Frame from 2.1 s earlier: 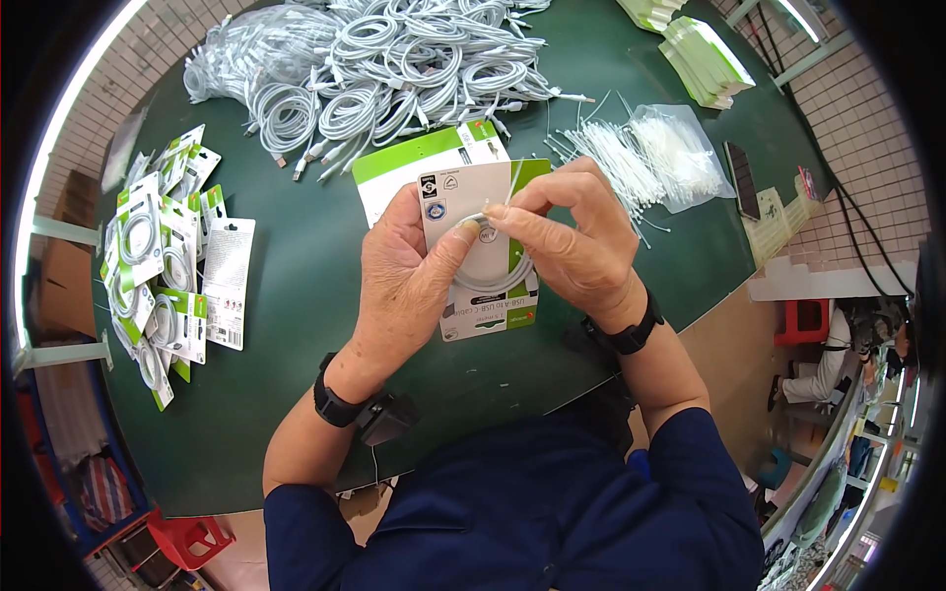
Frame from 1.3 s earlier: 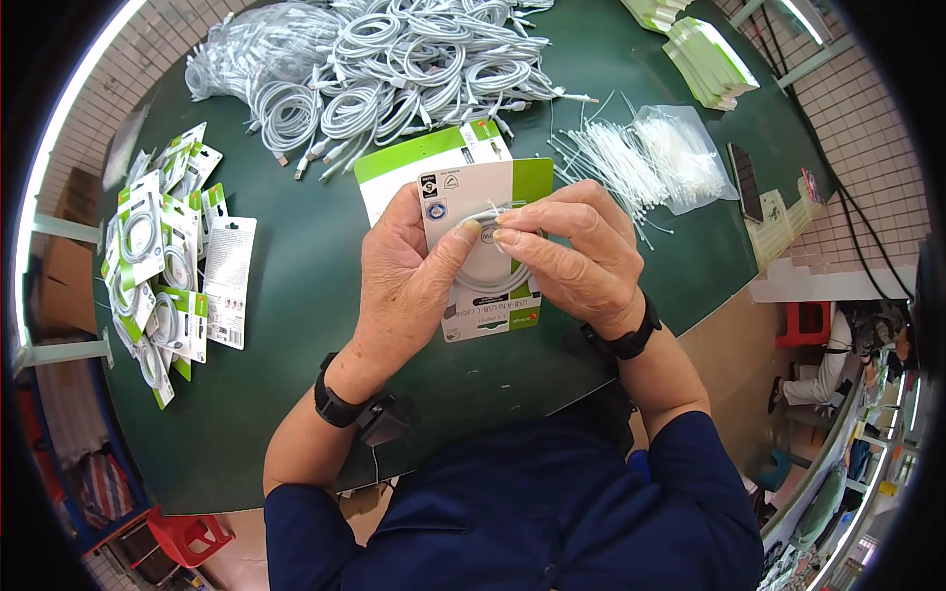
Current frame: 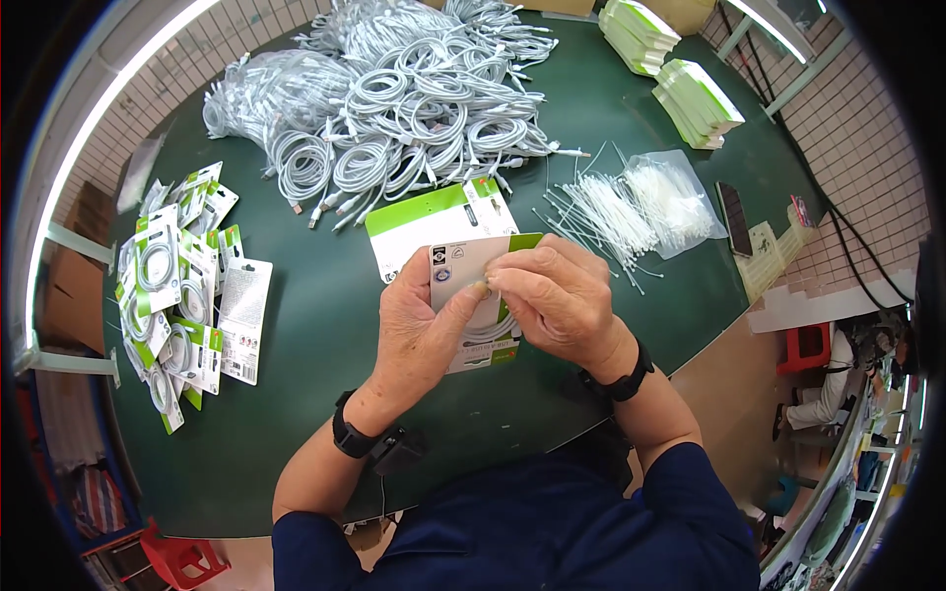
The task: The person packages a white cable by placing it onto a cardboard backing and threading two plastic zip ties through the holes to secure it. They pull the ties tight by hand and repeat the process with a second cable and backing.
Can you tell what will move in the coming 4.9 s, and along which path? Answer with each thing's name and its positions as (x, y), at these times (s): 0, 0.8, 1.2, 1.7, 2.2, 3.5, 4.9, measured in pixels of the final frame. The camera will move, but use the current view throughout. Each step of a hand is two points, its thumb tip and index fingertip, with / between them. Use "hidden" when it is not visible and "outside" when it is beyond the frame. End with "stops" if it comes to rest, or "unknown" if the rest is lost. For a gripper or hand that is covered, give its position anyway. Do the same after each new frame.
green and white backing card: (482, 300) (515, 311) (544, 300) (544, 296) (534, 298) (473, 295) (532, 300)
coiled white cable: (485, 310) (519, 324) (550, 314) (549, 312) (538, 317) (482, 298) (530, 316)
white zip tie: (488, 285) (523, 296) (528, 280) (532, 260) (537, 241) (480, 268) (532, 250)
left hand: (481, 286)/(475, 253) (510, 305)/(506, 274) (540, 304)/(533, 279) (542, 296)/(530, 270) (534, 283)/(518, 271) (470, 271)/(460, 250) (527, 318)/(519, 287)
right hand: (507, 279)/(502, 275) (546, 230)/(534, 222) (547, 266)/(541, 271) (542, 263)/(548, 267) (537, 222)/(542, 228) (483, 277)/(477, 245) (532, 273)/(536, 277)

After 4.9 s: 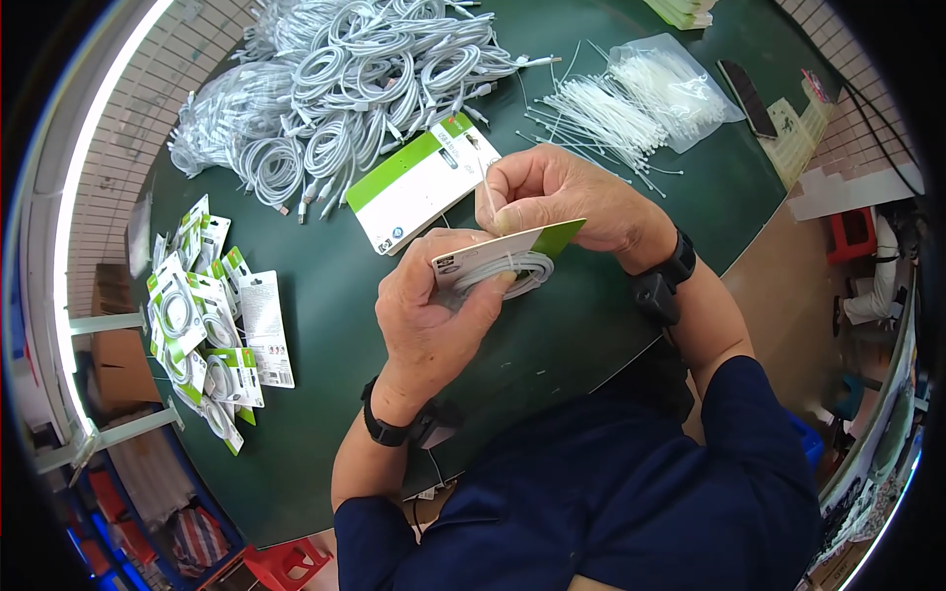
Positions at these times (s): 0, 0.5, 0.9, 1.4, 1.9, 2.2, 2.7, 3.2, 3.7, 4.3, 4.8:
green and white backing card: (506, 254) (501, 255) (496, 254) (440, 246) (446, 250) (444, 242) (467, 191) (469, 206) (476, 212) (476, 250) (236, 297)
coiled white cable: (507, 273) (511, 274) (511, 272) (453, 245) (454, 244) (445, 237) (464, 185) (470, 197) (474, 204) (483, 230) (225, 289)
white zip tie: (489, 197) (478, 199) (480, 190) (413, 221) (430, 212) (427, 203) (451, 149) (454, 164) (456, 171) (434, 219) hidden
left hand: (507, 275)/(484, 244) (514, 275)/(484, 249) (507, 271)/(480, 246) (414, 241)/(385, 204) (430, 235)/(401, 199) (432, 227)/(414, 204) (490, 242)/(493, 213) (496, 247)/(502, 233) (454, 207)/(424, 181) (440, 290)/(421, 258) (195, 360)/(187, 345)
right hand: (495, 225)/(506, 225) (487, 227)/(499, 228) (485, 214)/(499, 215) (462, 223)/(448, 188) (459, 240)/(452, 212) (459, 238)/(454, 208) (486, 172)/(483, 158) (489, 179)/(487, 164) (489, 185)/(482, 151) (469, 231)/(447, 177) (485, 249)/(461, 212)

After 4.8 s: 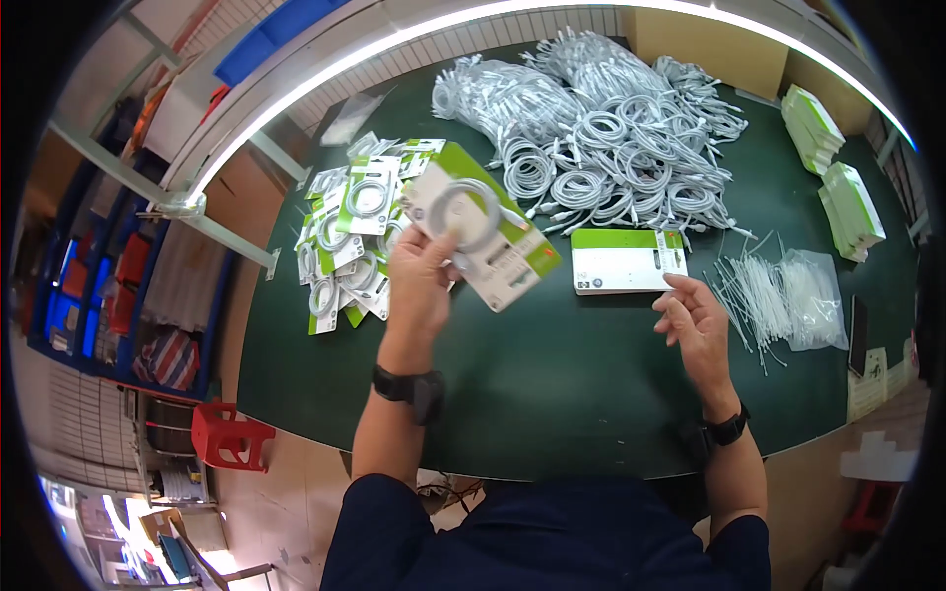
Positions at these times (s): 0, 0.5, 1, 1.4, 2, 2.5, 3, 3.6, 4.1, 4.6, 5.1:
green and white backing card: (479, 226) (374, 199) stops
coiled white cable: (466, 216) (373, 202) stops
coiled white cable: (529, 173) (529, 173) (521, 161) (514, 161) (580, 185) (650, 258) (645, 280) (611, 305) (616, 326) (611, 334) (644, 281)
left hand: (446, 234)/(441, 221) (445, 209)/(442, 198) (547, 194)/(542, 168) (531, 187)/(517, 174) (591, 190)/(593, 185) (659, 247)/(667, 250) (641, 262)/(653, 266) (584, 259)/(609, 261) (627, 303)/(632, 287) (614, 319)/(617, 306) (652, 298)/(654, 233)
right hand: (670, 303)/(665, 278) (656, 297)/(648, 281) (659, 294)/(652, 285) (657, 297)/(651, 290) (644, 324)/(632, 308) (682, 275)/(661, 262) (680, 273)/(657, 265) (638, 295)/(617, 302) (640, 309)/(635, 332) (621, 324)/(630, 349) (683, 269)/(679, 304)

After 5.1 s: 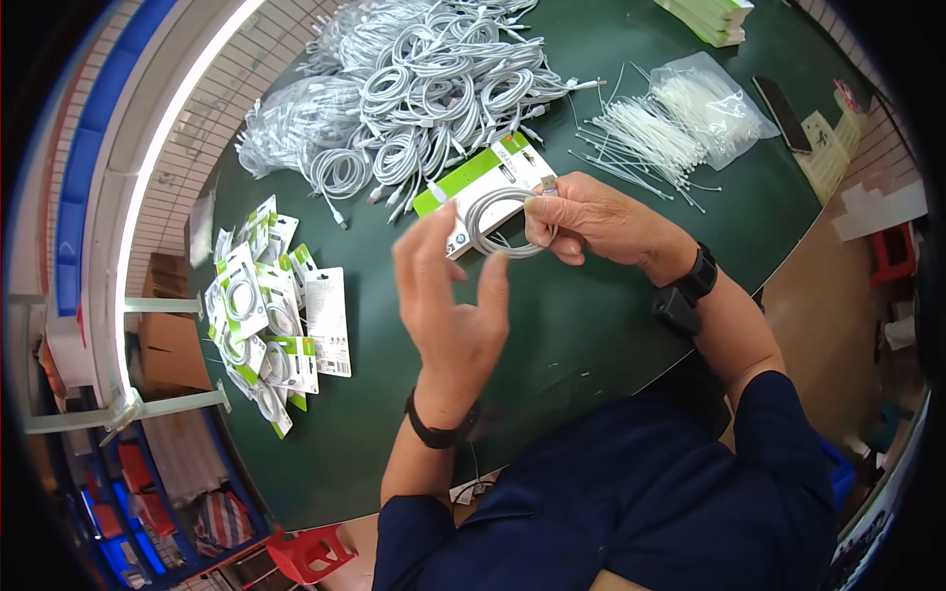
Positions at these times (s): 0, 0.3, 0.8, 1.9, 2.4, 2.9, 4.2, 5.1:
coiled white cable: (508, 223) (524, 203) (488, 237) (495, 246) (492, 233) (516, 169) (511, 210) (498, 266)
green and white backing card: (480, 189) (480, 189) (480, 189) (480, 189) (480, 189) (480, 197) (554, 262) (513, 296)
left hand: (503, 262)/(446, 198) (568, 253)/(545, 186) (522, 269)/(520, 239) (491, 294)/(513, 277) (488, 279)/(510, 263) (476, 229)/(468, 202) (508, 290)/(511, 275) (494, 313)/(514, 299)
right hand: (524, 203)/(547, 242) (544, 183)/(540, 209) (516, 220)/(494, 192) (530, 280)/(518, 259) (528, 255)/(515, 233) (546, 200)/(537, 181) (544, 233)/(542, 216) (526, 288)/(518, 282)

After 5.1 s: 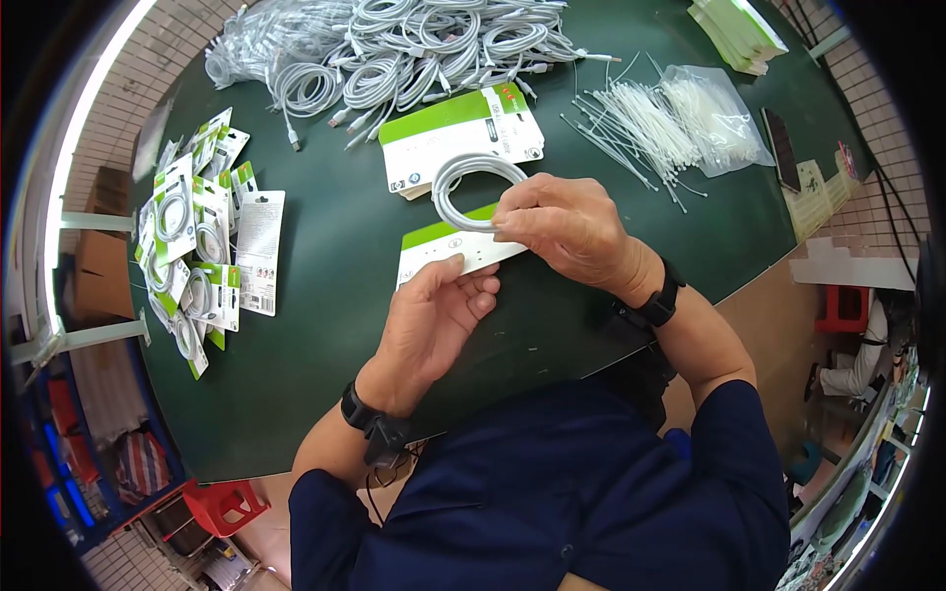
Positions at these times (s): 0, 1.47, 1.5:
coiled white cable: (480, 192) (457, 189) (457, 190)
green and white backing card: (466, 247) (463, 204) (463, 205)
left hand: (457, 252)/(481, 241) (447, 185)/(448, 175) (447, 186)/(449, 176)
right hand: (505, 228)/(504, 215) (481, 234)/(468, 211) (481, 234)/(469, 212)

